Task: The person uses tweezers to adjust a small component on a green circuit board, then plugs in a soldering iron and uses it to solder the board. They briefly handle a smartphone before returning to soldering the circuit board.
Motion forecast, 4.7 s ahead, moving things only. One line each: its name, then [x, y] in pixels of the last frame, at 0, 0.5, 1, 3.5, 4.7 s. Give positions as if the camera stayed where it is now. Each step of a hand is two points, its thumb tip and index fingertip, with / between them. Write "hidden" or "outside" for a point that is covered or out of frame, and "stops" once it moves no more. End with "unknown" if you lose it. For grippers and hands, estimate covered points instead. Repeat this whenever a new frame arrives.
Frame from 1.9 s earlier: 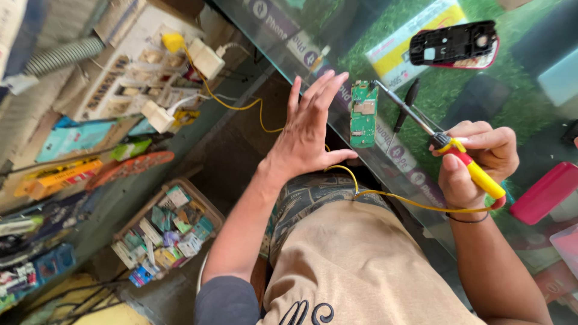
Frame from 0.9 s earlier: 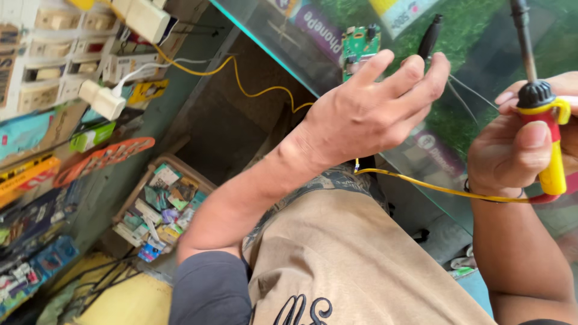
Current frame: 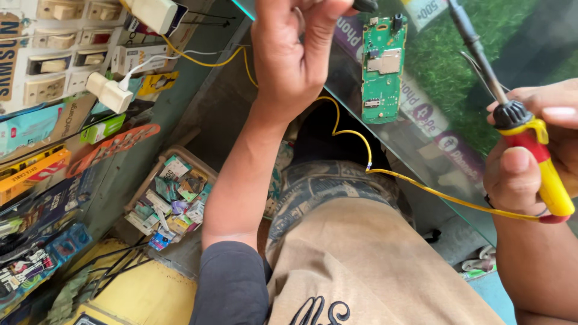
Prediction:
yellow and red soldering iron: [515, 119] [492, 126] [462, 134] [452, 124] [540, 85]
left hand: [340, 3]/outside [362, 14]/[358, 5] [368, 22]/[367, 13] unknown
right hand: [519, 151]/[549, 112] [474, 145]/[516, 111] [452, 153]/[481, 127] [443, 145]/[468, 115] [542, 159]/[530, 129]

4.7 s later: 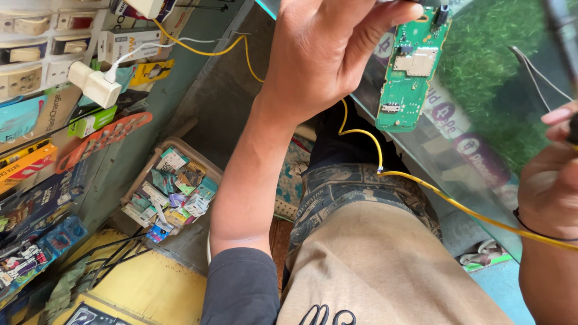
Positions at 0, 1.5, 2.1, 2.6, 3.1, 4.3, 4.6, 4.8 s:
yellow and red soldering iron: [569, 81] outside [564, 149] [552, 144] [528, 140] [565, 139] stops
green phone circuit board with screen: [412, 69] [412, 69] [381, 62] [356, 56] [361, 49] [431, 18] [420, 48] [425, 96]
right hand: [567, 163]/[553, 130] outside/[568, 154] [554, 178]/outside [546, 147]/outside [557, 137]/[523, 135] [542, 171]/outside [531, 179]/outside [519, 199]/outside

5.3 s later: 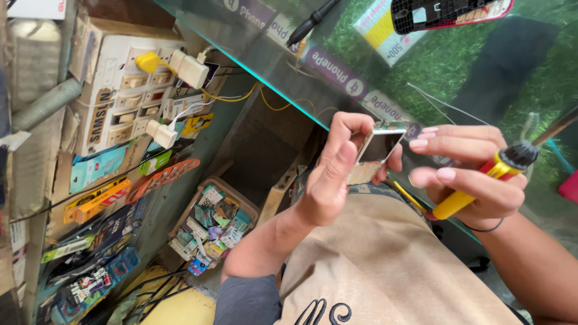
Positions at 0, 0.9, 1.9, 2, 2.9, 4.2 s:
yellow and red soldering iron: [515, 158] [526, 151] [555, 204] [542, 219] [552, 241] outside
green phone circuit board with screen: [377, 153] [396, 163] [363, 164] [364, 178] [393, 194] [386, 197]
left hand: [345, 145]/[370, 139] [400, 192]/[362, 180] [337, 201]/[363, 161] [322, 196]/[367, 167] [351, 231]/[391, 195] [341, 183]/[399, 184]
right hand: [417, 174]/[453, 165] [427, 185]/[490, 178] [405, 210]/[486, 210] [385, 216]/[465, 224] [409, 206]/[460, 233] [405, 293]/[406, 294]

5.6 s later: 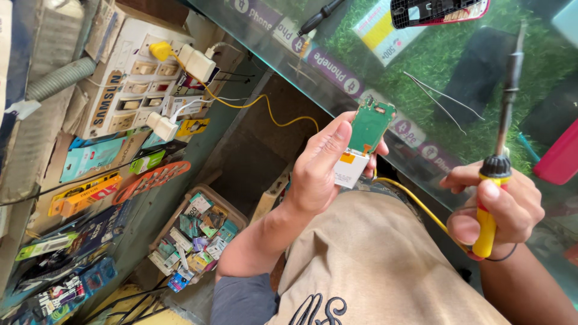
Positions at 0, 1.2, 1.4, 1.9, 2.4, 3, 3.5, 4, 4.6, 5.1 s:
yellow and red soldering iron: [496, 166] [509, 146] [503, 148] [543, 204] [543, 219] [494, 209] [490, 213] [486, 191] [476, 172] [480, 175]
green phone circuit board with screen: [366, 137] [383, 81] [382, 78] [364, 81] [364, 81] [364, 81] [364, 81] [349, 91] [366, 93] [366, 91]
metal tweezers: [440, 98] [440, 98] [440, 98] [450, 110] [352, 47] [411, 53] [319, 124] [325, 133] [366, 139] [347, 38]
left hand: [338, 122]/[377, 120] [370, 113]/[385, 70] [369, 116]/[383, 68] [431, 117]/[441, 96] [364, 64]/[362, 53] [392, 71]/[402, 58] [328, 132]/[325, 85] [332, 130]/[317, 102] [370, 133]/[346, 110] [345, 71]/[355, 52]
right hand: [464, 234]/[492, 181] [472, 207]/[510, 153] [484, 212]/[514, 157] [528, 240]/[531, 178] [536, 260]/[521, 183] [504, 226]/[501, 205] [499, 225]/[472, 213] [493, 208]/[490, 187] [462, 200]/[491, 178] [462, 196]/[498, 178]

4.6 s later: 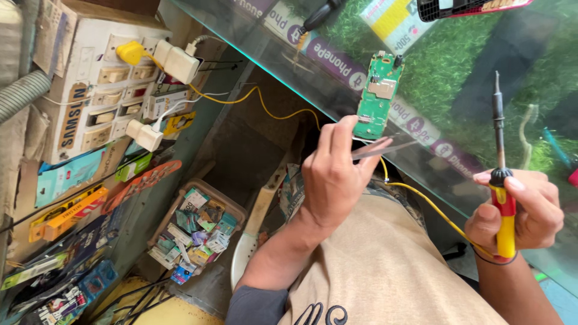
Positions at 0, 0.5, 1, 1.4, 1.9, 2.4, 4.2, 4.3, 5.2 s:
yellow and red soldering iron: [501, 178] [507, 183] [479, 172] [447, 176] [443, 170] [438, 164] stops
metal tweezers: [381, 149] [362, 40] [384, 39] [385, 45] [391, 49] [396, 57] [400, 66] stops
left hand: [383, 139]/[356, 115] [359, 76]/[371, 53] [384, 55]/[376, 48] [389, 55]/[378, 47] [394, 55]/[382, 45] [394, 55]/[387, 43] [392, 59]/[389, 47] stops
right hand: [485, 209]/[518, 184] [486, 206]/[528, 187] [463, 196]/[498, 173] [442, 189]/[468, 172] [436, 187]/[458, 162] [430, 182]/[452, 156] [432, 182]/[453, 155] stops

